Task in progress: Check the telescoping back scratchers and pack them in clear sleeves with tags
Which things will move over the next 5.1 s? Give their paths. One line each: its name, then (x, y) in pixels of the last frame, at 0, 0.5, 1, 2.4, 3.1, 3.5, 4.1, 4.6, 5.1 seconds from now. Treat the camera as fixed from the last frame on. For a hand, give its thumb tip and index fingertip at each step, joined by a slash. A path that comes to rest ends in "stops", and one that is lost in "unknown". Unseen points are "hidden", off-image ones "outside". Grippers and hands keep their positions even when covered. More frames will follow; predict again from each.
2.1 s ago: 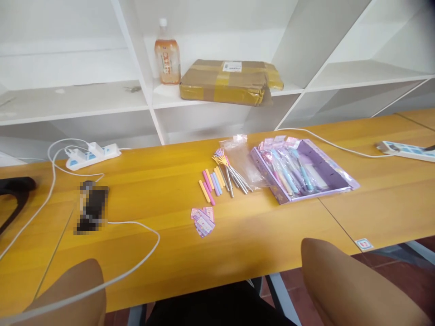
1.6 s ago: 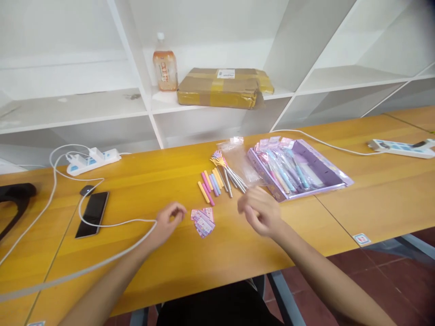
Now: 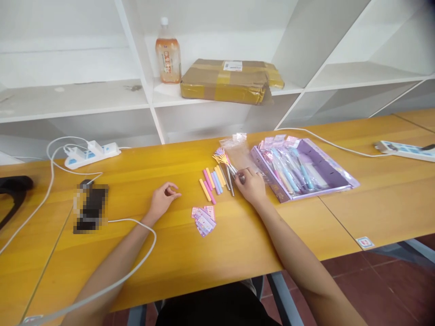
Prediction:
telescoping back scratcher with yellow claw: hidden hidden hidden (248, 165) (232, 171) (231, 180) (228, 185) (226, 184) (223, 181)
yellow handle grip: (205, 189) (205, 189) (205, 189) (205, 189) (195, 194) (188, 192) stops
left hand: (180, 194)/(176, 190) (175, 188)/(177, 183) (173, 192)/(177, 187) (199, 195)/(197, 193) (191, 194)/(190, 192) (184, 196)/(185, 194) (185, 194)/(190, 191) (182, 192)/(188, 190) (182, 191)/(186, 188)
right hand: (237, 176)/(237, 175) (239, 175)/(239, 174) (238, 175)/(239, 174) (248, 174)/(250, 174) (227, 171)/(233, 177) (225, 179)/(229, 182) (223, 179)/(225, 187) (221, 180)/(223, 186) (220, 180)/(222, 184)

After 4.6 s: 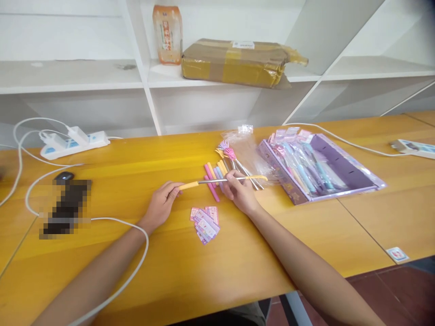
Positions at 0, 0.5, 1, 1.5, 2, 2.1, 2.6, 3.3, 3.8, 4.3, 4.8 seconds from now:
telescoping back scratcher with yellow claw: (232, 179) (229, 176) (229, 176) (230, 178) (229, 185) (229, 186) (228, 189) (221, 186) (215, 189) (212, 190) (207, 180)
yellow handle grip: (186, 187) (186, 184) (189, 189) (191, 191) (190, 193) (191, 194) (192, 194) (188, 194) (186, 196) (186, 197) (181, 193)
left hand: (179, 188)/(185, 187) (179, 187)/(184, 184) (179, 191)/(186, 188) (182, 193)/(188, 192) (184, 195)/(190, 194) (185, 195)/(190, 196) (185, 195)/(190, 197) (187, 196)/(191, 197) (187, 197)/(192, 197) (188, 197)/(192, 198) (183, 189)/(187, 191)
right hand: (227, 174)/(229, 182) (226, 174)/(227, 180) (225, 174)/(227, 183) (223, 179)/(226, 181) (215, 187)/(219, 189) (213, 189)/(217, 191) (218, 186)/(214, 189) (238, 176)/(221, 185) (231, 179)/(215, 189) (223, 181)/(207, 190) (219, 174)/(205, 181)

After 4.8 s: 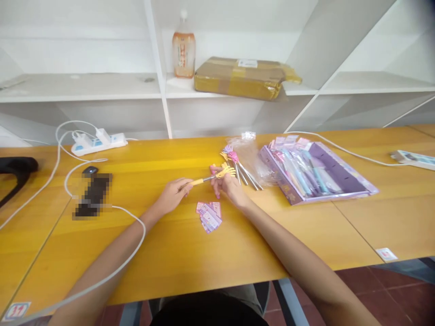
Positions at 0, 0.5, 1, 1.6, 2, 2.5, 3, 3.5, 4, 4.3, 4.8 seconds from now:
telescoping back scratcher with yellow claw: (213, 177) (200, 147) (205, 152) (209, 135) (213, 127) (213, 134) (211, 137) (210, 143) (207, 148) (201, 158) (202, 159)
yellow handle grip: (193, 183) (172, 151) (178, 154) (153, 141) (100, 133) (118, 141) (121, 142) (157, 150) (176, 155) (183, 162) (181, 162)
left hand: (192, 183)/(195, 185) (173, 152)/(173, 160) (183, 158)/(183, 157) (161, 143)/(162, 143) (109, 133)/(114, 133) (128, 141)/(129, 139) (131, 143)/(131, 141) (162, 149)/(162, 151) (186, 155)/(183, 159) (191, 161)/(188, 165) (189, 162)/(187, 163)
right hand: (224, 170)/(211, 177) (236, 144)/(220, 128) (221, 150)/(216, 151) (251, 131)/(248, 136) (312, 120)/(306, 123) (304, 128)/(303, 129) (292, 132)/(289, 133) (256, 135)/(253, 139) (227, 144)/(224, 148) (212, 155)/(214, 159) (212, 157)/(214, 159)

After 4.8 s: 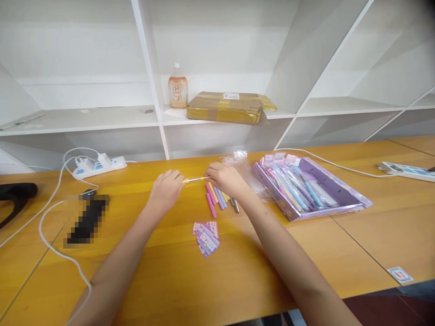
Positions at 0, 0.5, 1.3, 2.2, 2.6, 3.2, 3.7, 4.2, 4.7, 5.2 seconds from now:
telescoping back scratcher with yellow claw: (197, 179) (196, 178) (200, 162) (203, 160) (204, 161) (204, 162) (203, 165) (195, 178) (189, 184) (187, 188)
yellow handle grip: (177, 183) (176, 181) (137, 171) (140, 168) (140, 169) (125, 169) (136, 172) (177, 182) (167, 186) (166, 191)
left hand: (184, 182)/(183, 184) (183, 181)/(180, 182) (144, 168)/(142, 170) (145, 167)/(142, 170) (142, 169)/(140, 170) (132, 169)/(131, 168) (139, 171)/(142, 171) (179, 182)/(181, 183) (177, 187)/(178, 188) (172, 191)/(173, 195)
right hand: (206, 177)/(208, 179) (205, 177)/(208, 179) (256, 155)/(254, 158) (264, 153)/(261, 155) (269, 153)/(268, 156) (277, 153)/(275, 156) (263, 157)/(261, 160) (208, 175)/(206, 178) (197, 183)/(198, 184) (195, 186)/(197, 188)

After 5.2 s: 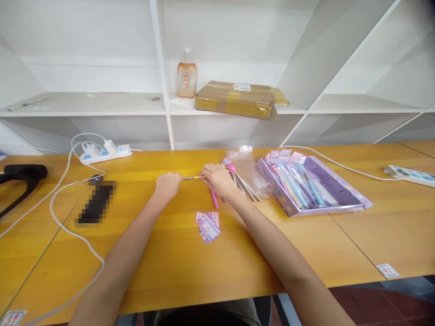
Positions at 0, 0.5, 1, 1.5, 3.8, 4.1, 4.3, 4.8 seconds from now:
telescoping back scratcher with yellow claw: (191, 178) (190, 181) (206, 188) (208, 190) (188, 192) (190, 195) (191, 197) (222, 192)
yellow handle grip: (170, 180) (133, 187) (126, 194) (124, 196) (179, 210) (181, 214) (182, 217) (205, 205)
clear plastic sleeve: hidden hidden hidden hidden (234, 161) (172, 198) (176, 199) (165, 195)
left hand: (176, 181)/(177, 184) (141, 186)/(142, 192) (137, 193)/(135, 198) (132, 197)/(133, 200) (185, 214)/(187, 215) unknown
right hand: (199, 177)/(201, 179) (248, 174)/(245, 178) (276, 182)/(273, 182) (288, 190)/(275, 183) (238, 181)/(239, 180) (194, 220)/(194, 215) (202, 211)/(196, 211) (218, 194)/(212, 193)

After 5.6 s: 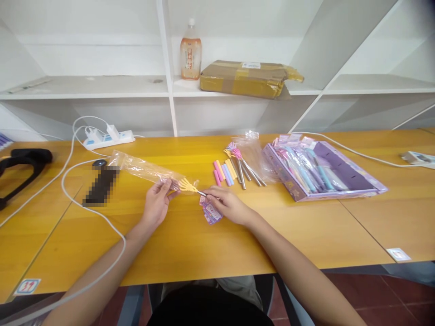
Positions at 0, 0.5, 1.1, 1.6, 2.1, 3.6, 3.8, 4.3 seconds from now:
telescoping back scratcher with yellow claw: (203, 194) (185, 187) (179, 183) (176, 184) (170, 182) (183, 179) (182, 179) (187, 186)
yellow handle grip: (219, 201) (203, 197) (198, 193) (195, 196) (184, 195) (193, 197) (194, 197) (197, 206)
clear plastic sleeve: (150, 172) (155, 171) (147, 169) (160, 175) (170, 183) (181, 177) (179, 177) (186, 184)
left hand: (171, 181)/(172, 183) (171, 181)/(169, 184) (163, 176)/(161, 179) (184, 190)/(183, 191) (199, 205)/(200, 206) (198, 211)/(197, 194) (197, 210)/(197, 193) (200, 214)/(201, 193)
right hand: (208, 196)/(201, 198) (207, 201)/(201, 188) (208, 203)/(204, 195) (204, 208)/(205, 198) (198, 213)/(197, 199) (198, 209)/(203, 204) (200, 211)/(202, 202) (202, 212)/(206, 211)

